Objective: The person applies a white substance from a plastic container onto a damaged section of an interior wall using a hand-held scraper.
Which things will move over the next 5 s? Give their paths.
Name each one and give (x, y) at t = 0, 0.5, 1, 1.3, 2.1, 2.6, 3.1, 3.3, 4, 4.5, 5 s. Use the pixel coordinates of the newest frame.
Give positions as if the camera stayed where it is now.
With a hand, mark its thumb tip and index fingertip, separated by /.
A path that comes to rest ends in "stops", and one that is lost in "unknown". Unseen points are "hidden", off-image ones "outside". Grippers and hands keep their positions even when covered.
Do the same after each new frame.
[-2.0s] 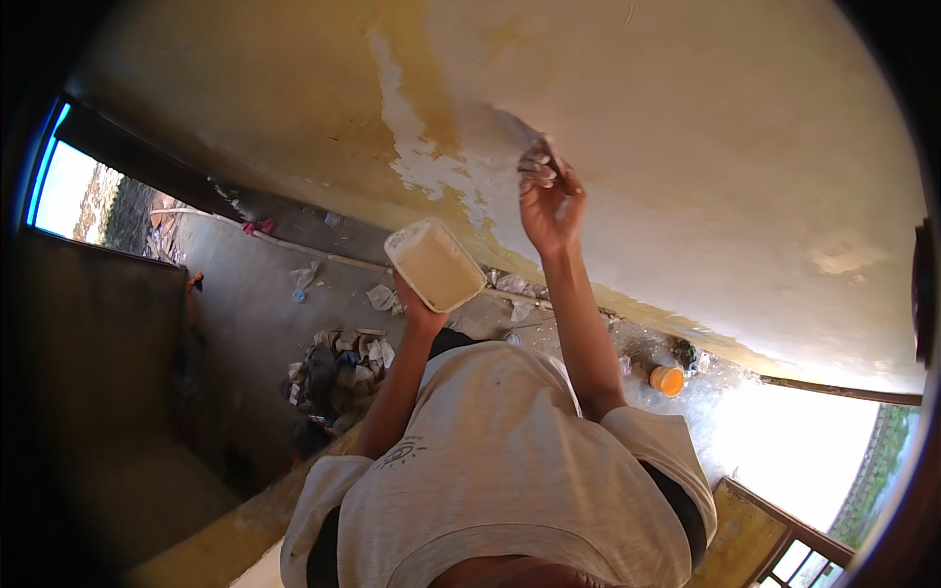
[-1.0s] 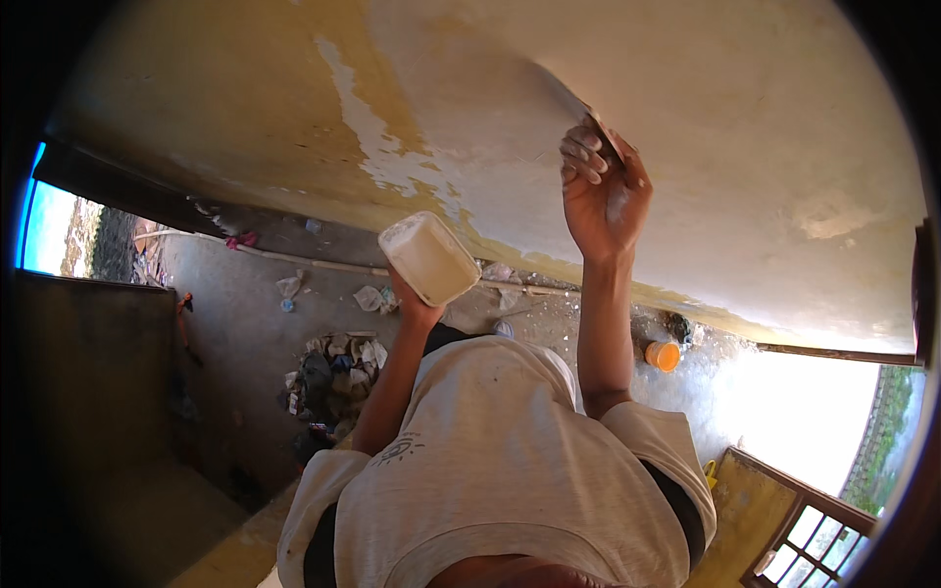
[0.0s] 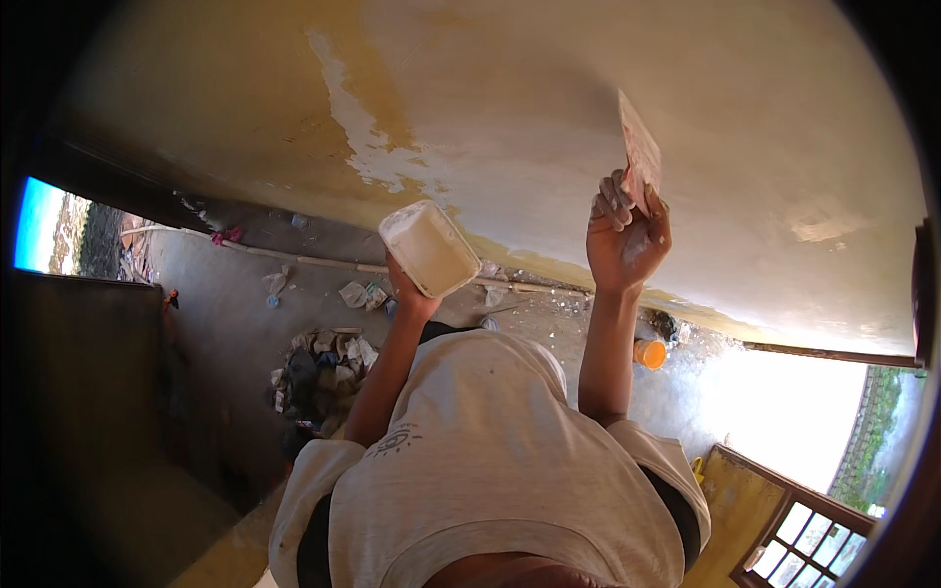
flat red putty scraper: (640, 151) (497, 110) (496, 205) (525, 145) (531, 118) (493, 182) (553, 106) (672, 148) (579, 130) (457, 183) (585, 125)
left hand: (391, 244)/(416, 228) (383, 249)/(403, 230) (379, 252)/(401, 232) (382, 249)/(405, 230) (376, 248)/(400, 230) (378, 253)/(402, 234) (373, 251)/(396, 232) (395, 245)/(418, 232) (387, 245)/(412, 229) (381, 250)/(403, 233) (375, 242)/(398, 225)
right hand: (657, 193)/(635, 171) (523, 113)/(490, 101) (510, 211)/(497, 209) (547, 145)/(520, 139) (560, 138)/(540, 117) (511, 192)/(491, 185) (589, 140)/(570, 116) (685, 201)/(685, 185) (607, 153)/(590, 125) (474, 189)/(456, 185) (617, 162)/(607, 140)

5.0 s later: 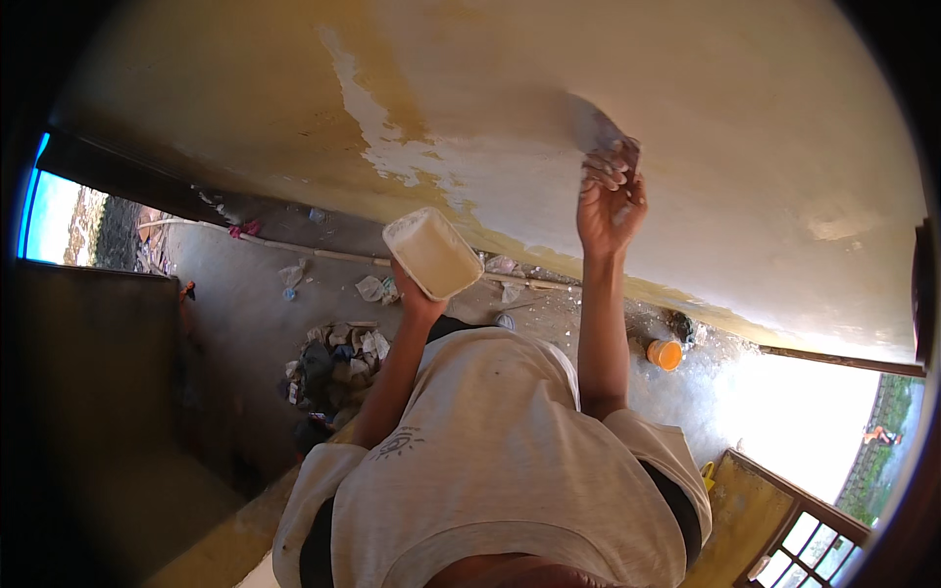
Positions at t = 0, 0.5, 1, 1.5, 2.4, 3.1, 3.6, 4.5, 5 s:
white rectangular plastic container: (434, 253) (449, 254) (420, 260) (457, 259) (433, 254) (390, 265) (386, 246) (396, 238) (419, 263)
flat red putty scraper: (603, 131) (534, 205) (495, 131) (490, 249) (477, 256) (539, 149) (470, 163) (551, 168) (475, 206)
left hand: (396, 251)/(420, 233) (415, 246)/(439, 231) (380, 262)/(405, 238) (421, 238)/(460, 225) (403, 249)/(434, 228) (356, 272)/(379, 248) (352, 243)/(377, 225) (362, 236)/(389, 220) (383, 267)/(408, 246)
right hand: (638, 170)/(626, 147) (548, 208)/(528, 202) (522, 136)/(502, 130) (521, 250)/(521, 243) (508, 253)/(489, 245) (560, 179)/(542, 162) (495, 175)/(481, 167) (574, 183)/(555, 168) (489, 210)/(478, 205)

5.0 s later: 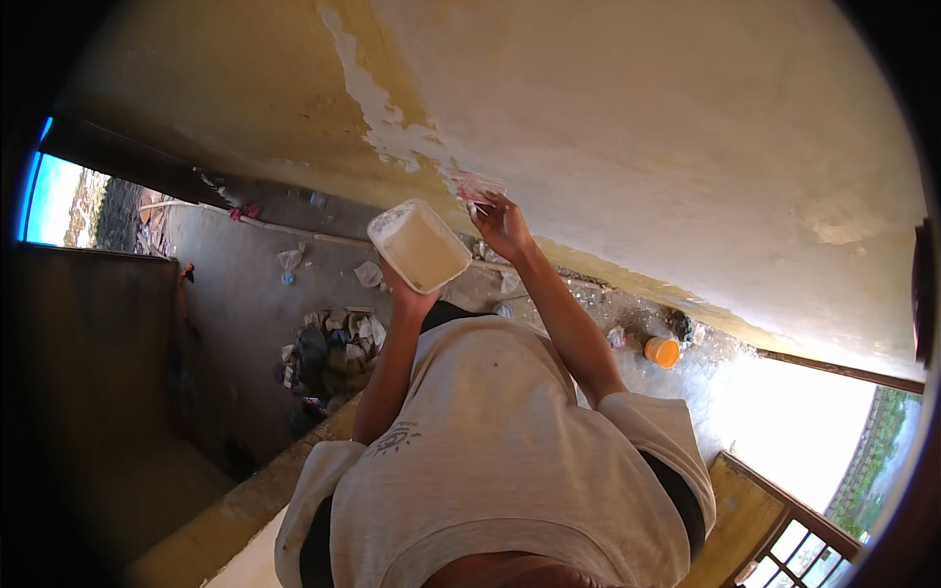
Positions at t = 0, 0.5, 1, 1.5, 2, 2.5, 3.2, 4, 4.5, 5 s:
white rectangular plastic container: (419, 245) (452, 242) (439, 250) (443, 242) (510, 257) (487, 257) (384, 242) (395, 249) (408, 262) (417, 267)
flat red putty scraper: (478, 190) (623, 171) (505, 215) (599, 210) (559, 252) (522, 254) (469, 206) (408, 235) (400, 255) (405, 269)
left hand: (383, 248)/(409, 228) (419, 237)/(445, 221) (400, 248)/(426, 229) (407, 233)/(437, 216) (482, 224)/(522, 225) (459, 235)/(501, 227) (348, 248)/(372, 226) (354, 234)/(392, 216) (367, 247)/(408, 228) (376, 255)/(420, 239)
right hand: (491, 194)/(480, 189) (643, 208)/(631, 190) (522, 216)/(512, 213) (613, 241)/(607, 220) (581, 264)/(581, 266) (547, 260)/(542, 257) (490, 200)/(474, 194) (429, 232)/(432, 226) (412, 241)/(408, 227) (415, 257)/(413, 243)

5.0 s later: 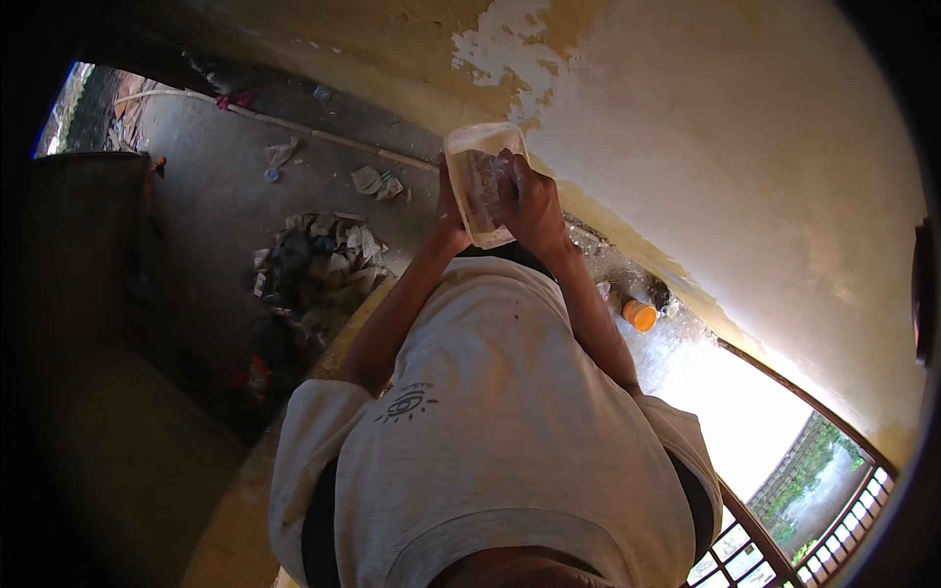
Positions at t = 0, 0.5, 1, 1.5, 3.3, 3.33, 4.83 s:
white rectangular plastic container: (482, 185) (471, 181) (475, 178) (470, 170) (436, 157) (440, 159) (463, 178)
flat red putty scraper: (490, 188) (484, 183) (513, 170) (510, 170) (605, 111) (614, 117) (584, 112)
left hand: (437, 161)/(490, 154) (425, 158)/(474, 151) (423, 152)/(473, 143) (433, 150)/(479, 141) (395, 154)/(424, 138) (400, 154)/(429, 138) (420, 167)/(452, 151)
right hand: (507, 178)/(507, 161) (496, 171)/(496, 153) (534, 166)/(537, 155) (529, 173)/(529, 158) (618, 137)/(619, 126) (627, 145)/(629, 134) (603, 132)/(604, 138)

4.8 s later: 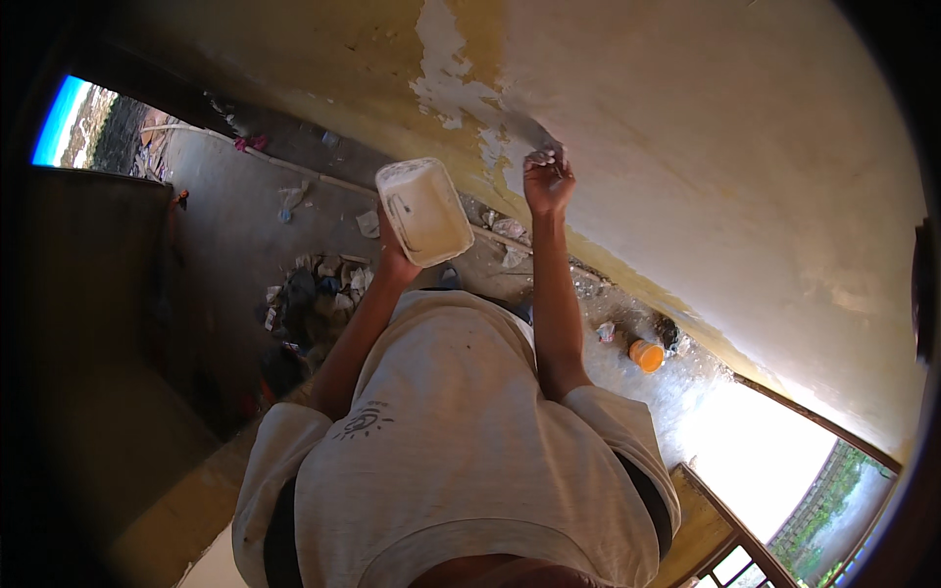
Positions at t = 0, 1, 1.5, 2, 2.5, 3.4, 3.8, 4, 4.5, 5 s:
white rectangular plastic container: (425, 212) (419, 206) (424, 206) (436, 210) (401, 205) (463, 223) (443, 227) (449, 226) (448, 230) (447, 220)
flat red putty scraper: (543, 140) (595, 163) (524, 146) (635, 269) (465, 60) (637, 127) outside (807, 82) (518, 44) (856, 161)
left hand: (384, 202)/(416, 187) (381, 194)/(412, 185) (388, 191)/(420, 184) (403, 192)/(436, 185) (367, 203)/(390, 184) (425, 214)/(451, 197) (441, 246)/(425, 213) (432, 243)/(428, 212) (434, 236)/(429, 206) (405, 223)/(428, 198)
right hand: (565, 158)/(564, 163) (601, 191)/(596, 197) (544, 161)/(542, 164) (639, 276)/(633, 273) (492, 85)/(470, 79) (670, 168)/(651, 152) (654, 19)/outside (814, 153)/(825, 131) (540, 47)/(505, 29) (848, 220)/(860, 204)

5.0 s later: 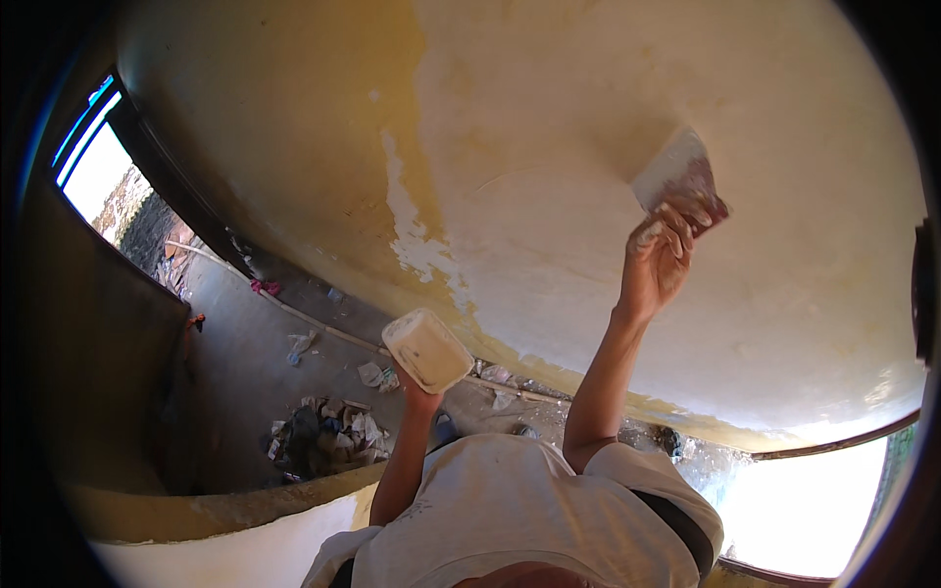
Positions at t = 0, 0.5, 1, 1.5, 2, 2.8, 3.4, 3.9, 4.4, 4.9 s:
white rectangular plastic container: (428, 350) (417, 336) (417, 334) (402, 330) (421, 332) (416, 345) (524, 361) (544, 374) (437, 384) (438, 370)
flat red putty scraper: (679, 181) (434, 179) (687, 248) (468, 195) (690, 278) (509, 222) (691, 290) (641, 346) (513, 334) (576, 324)
left hand: (395, 352)/(413, 334) (386, 333)/(407, 319) (389, 322)/(411, 315) (375, 324)/(398, 314) (393, 321)/(415, 313) (385, 341)/(407, 329) (501, 346)/(522, 341) (519, 362)/(538, 357) (463, 401)/(427, 376) (410, 374)/(427, 359)
right hand: (693, 229)/(702, 209) (457, 185)/(441, 171) (672, 295)/(679, 275) (492, 220)/(481, 202) (677, 320)/(681, 306) (529, 242)/(518, 231) (701, 319)/(697, 302) (639, 370)/(640, 358) (526, 331)/(510, 331) (586, 338)/(576, 331)

